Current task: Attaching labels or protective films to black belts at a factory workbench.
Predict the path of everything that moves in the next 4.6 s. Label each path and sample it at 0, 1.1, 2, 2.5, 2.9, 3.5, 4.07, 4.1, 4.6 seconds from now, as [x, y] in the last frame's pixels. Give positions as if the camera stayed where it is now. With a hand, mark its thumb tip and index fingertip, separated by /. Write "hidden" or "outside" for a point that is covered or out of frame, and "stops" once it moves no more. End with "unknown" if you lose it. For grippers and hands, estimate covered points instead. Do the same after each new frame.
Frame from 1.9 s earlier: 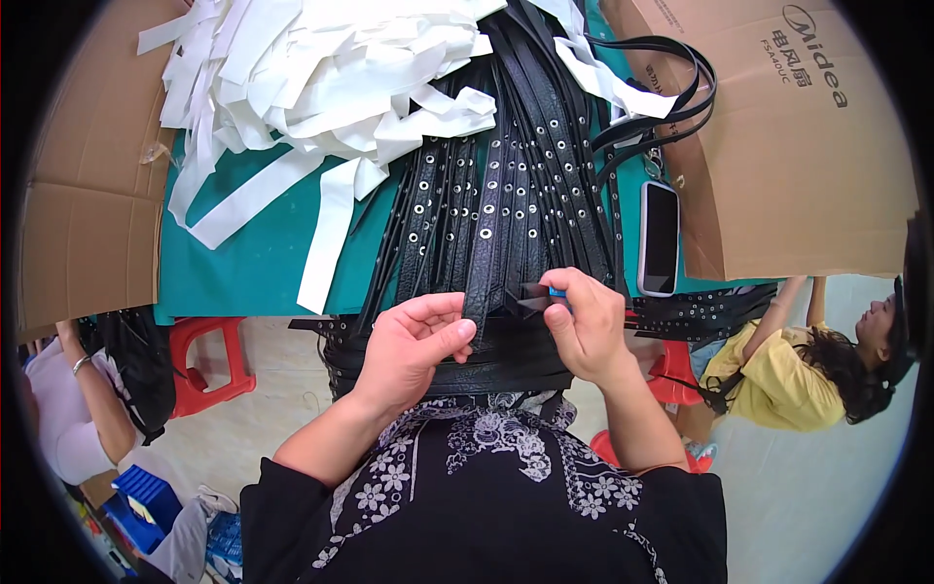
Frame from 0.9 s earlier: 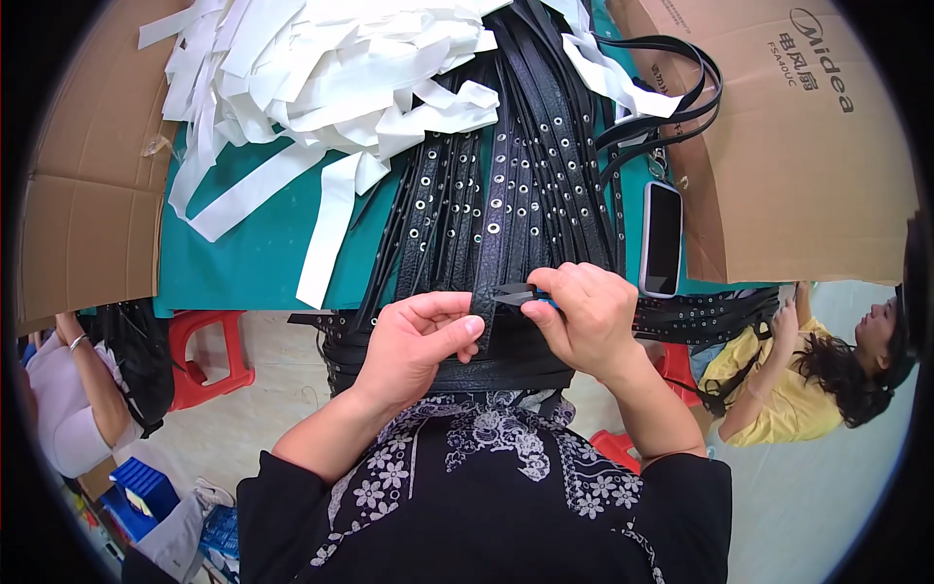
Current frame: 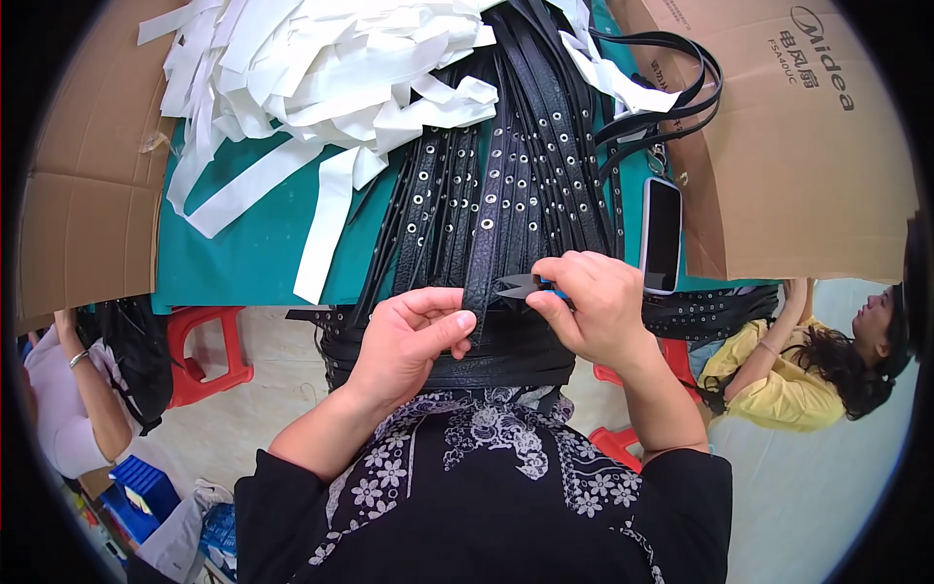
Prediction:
blue-handled thread snips: [536, 286] [550, 284] [516, 312] [511, 249] [561, 285] [514, 246] [516, 310] [515, 310] [505, 311]
left hand: [466, 320]/[472, 298] [461, 305]/[469, 298] [462, 302]/[473, 308] [466, 306]/[475, 314] [468, 301]/[474, 302] [473, 339]/[477, 322] [487, 337]/[492, 336] [486, 338]/[492, 337] [480, 337]/[485, 339]
right hand: [528, 299]/[547, 276] [538, 297]/[557, 274] [516, 326]/[542, 302] [509, 250]/[482, 255] [539, 273]/[540, 279] [481, 247]/[483, 249] [514, 323]/[534, 299] stops

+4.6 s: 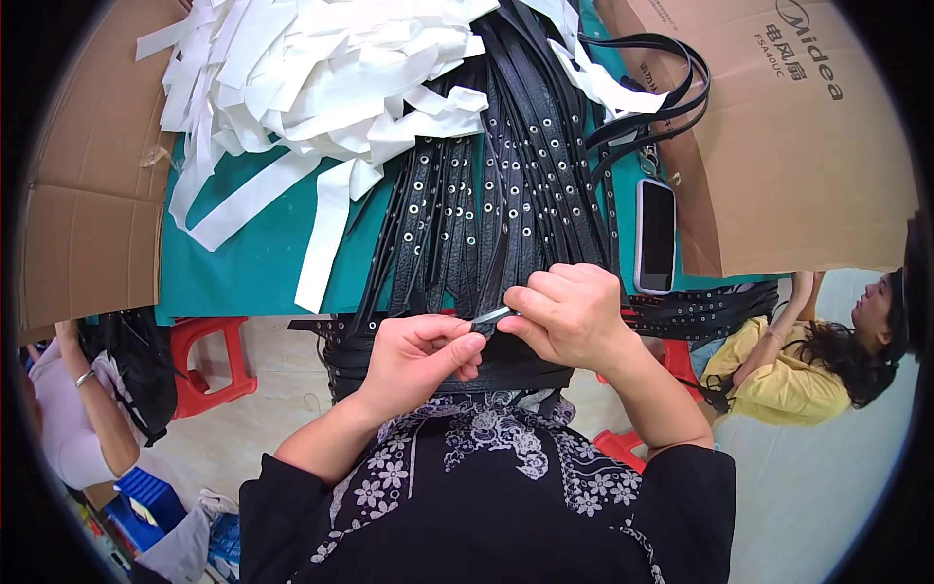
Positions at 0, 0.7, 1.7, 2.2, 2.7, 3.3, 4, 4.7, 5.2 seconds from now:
blue-handled thread snips: [499, 314] [517, 268] [530, 232] [514, 192] [580, 188] [598, 262] [616, 295] [628, 341] [550, 266]
black belt with eyelets: [498, 190] [496, 179] [478, 175] [474, 172] [472, 264] [529, 262] [532, 291] [457, 366] hidden
left hand: [476, 341]/[481, 342] [446, 327]/[454, 339] [461, 248]/[459, 230] [412, 336]/[413, 317] [272, 486]/[269, 478] [475, 347]/[486, 332] [451, 343]/[461, 312] [535, 350]/[531, 335] [509, 279]/[503, 273]
right hand: [502, 326]/[522, 303] [492, 270]/[483, 276] [499, 223]/[509, 231] [476, 186]/[498, 183] [555, 170]/[576, 174] [556, 274]/[587, 268] [597, 283]/[610, 268] [605, 338]/[626, 345] [549, 268]/[553, 259]

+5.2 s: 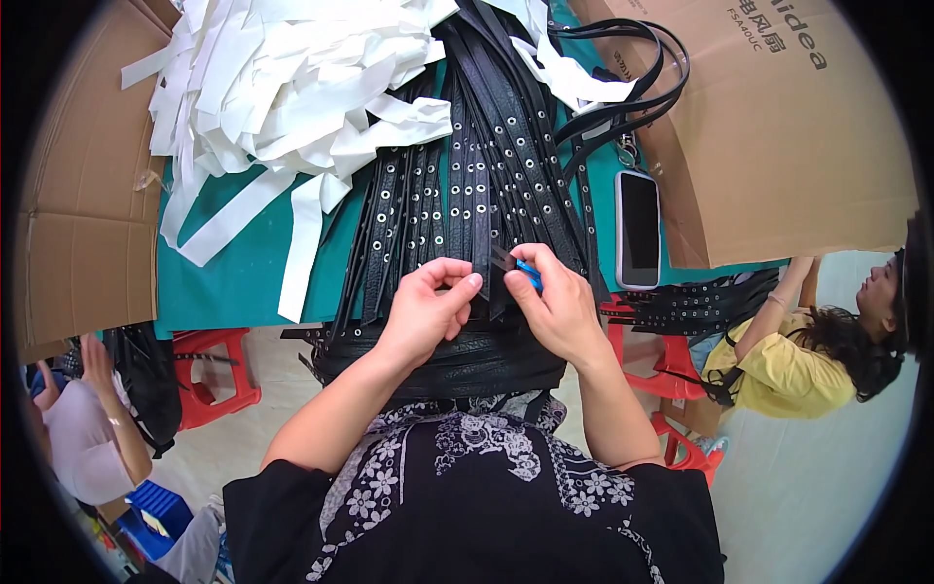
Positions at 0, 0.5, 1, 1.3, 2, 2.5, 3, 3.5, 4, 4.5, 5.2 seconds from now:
blue-handled thread snips: [520, 267] [488, 273] [471, 271] [496, 251] [474, 250] [467, 281] [475, 266] [463, 286] [468, 285] [464, 286] [510, 228]
black belt with eyelets: [480, 187] [457, 171] [451, 171] [450, 170] [446, 168] [449, 172] [447, 172] [449, 173] [445, 174] [446, 176] [451, 170]
left hand: [479, 282]/[476, 276] [442, 291]/[443, 282] [431, 291]/[440, 282] [420, 285]/[428, 274] [419, 284]/[429, 279] [423, 282]/[429, 281] [418, 280]/[424, 281] [421, 279]/[427, 280] [415, 283]/[423, 283] [420, 282]/[427, 282] [423, 286]/[434, 282]
right hand: [517, 269]/[523, 260] [488, 285]/[499, 257] [477, 282]/[487, 256] [498, 259]/[506, 240] [479, 259]/[488, 240] [479, 291]/[486, 266] [479, 282]/[489, 256] [477, 295]/[483, 271] [475, 296]/[483, 270] [476, 297]/[484, 274] [484, 228]/[473, 229]

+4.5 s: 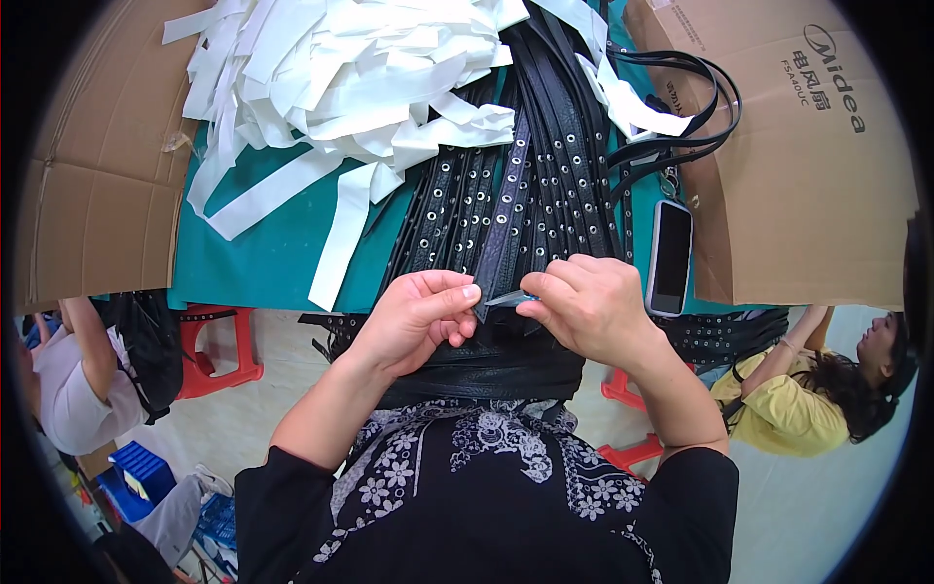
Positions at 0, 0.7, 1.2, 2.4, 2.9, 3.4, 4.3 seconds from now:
blue-handled thread snips: [515, 298] [563, 246] [525, 249] [505, 307] [558, 269] [522, 284] [553, 279]
left hand: [471, 288]/[476, 289] [473, 292]/[483, 290] [461, 305]/[466, 296] [472, 318]/[488, 319] [447, 311]/[468, 317] [430, 293]/[441, 310] [478, 223]/[494, 215]
right hand: [525, 310]/[536, 288] [540, 243]/[525, 241] [500, 239]/[477, 255] [508, 319]/[527, 302] [537, 258]/[517, 267] [505, 283]/[490, 287] [547, 261]/[523, 277]

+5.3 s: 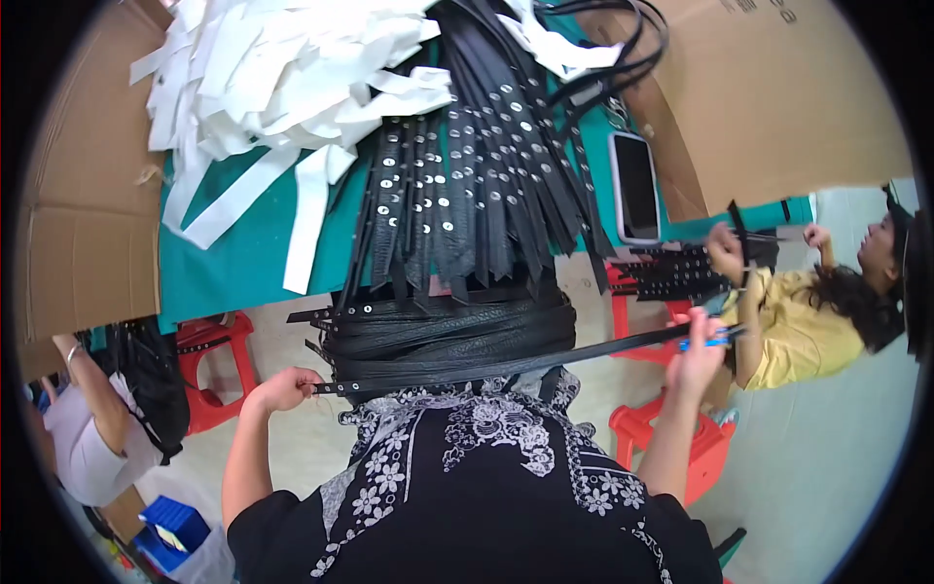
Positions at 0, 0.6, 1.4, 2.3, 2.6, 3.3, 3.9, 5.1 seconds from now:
blue-handled thread snips: [709, 339] [633, 323] [619, 298] [480, 205] [504, 224] [491, 251] [526, 221] [503, 263]
black belt with eyelets: [528, 362] [469, 352] [457, 355] hidden hidden hidden hidden hidden
left hand: [303, 392]/[320, 392] [252, 418]/[259, 420] [363, 374]/[365, 369] [458, 303]/[450, 289] [448, 287]/[442, 288] [463, 282]/[459, 282] [462, 281]/[454, 279] [468, 285]/[465, 283]
right hand: [700, 315]/[705, 330] [604, 307]/[620, 324] [604, 300]/[626, 304] [442, 219]/[462, 232] [492, 235]/[504, 218] [486, 260]/[509, 243] [493, 230]/[499, 225] [501, 275]/[514, 247]

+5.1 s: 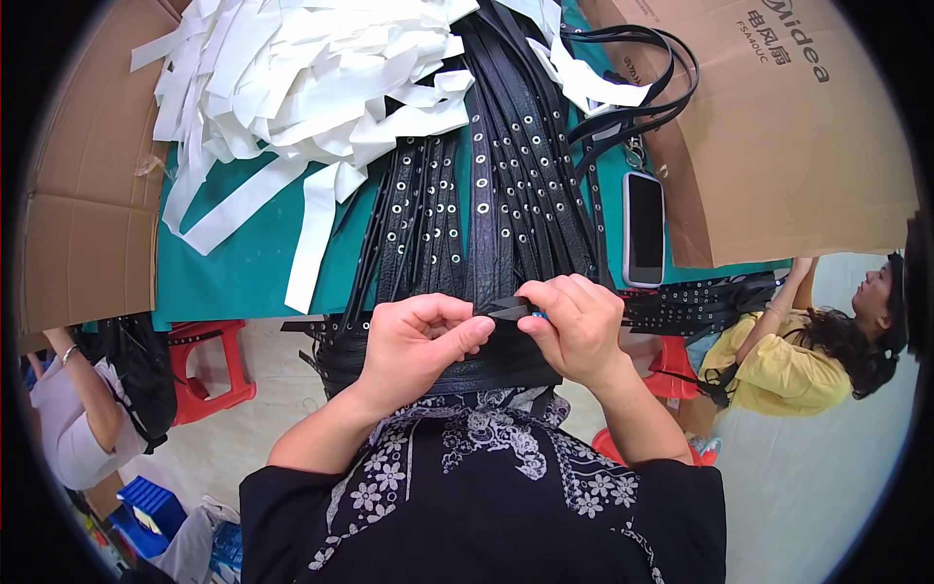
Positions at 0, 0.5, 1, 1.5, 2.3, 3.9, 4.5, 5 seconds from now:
blue-handled thread snips: [520, 308] [512, 303] [517, 291] [483, 291] [489, 258] [498, 249] [523, 287] [510, 330]
black belt with eyelets: [483, 181] [481, 183] [479, 185] [470, 178] [470, 176] [467, 172] [480, 177] [453, 184]
left hand: [483, 328]/[480, 324] [478, 319]/[479, 323] [455, 309]/[459, 326] [448, 310]/[451, 325] [445, 315]/[446, 319] [450, 320]/[449, 325] [447, 309]/[457, 323] [458, 268]/[471, 248]
right hand: [517, 321]/[531, 293] [513, 312]/[526, 288] [518, 301]/[531, 271] [496, 302]/[501, 273] [497, 268]/[507, 247] [501, 263]/[515, 244] [489, 294]/[490, 301] [485, 327]/[495, 309]

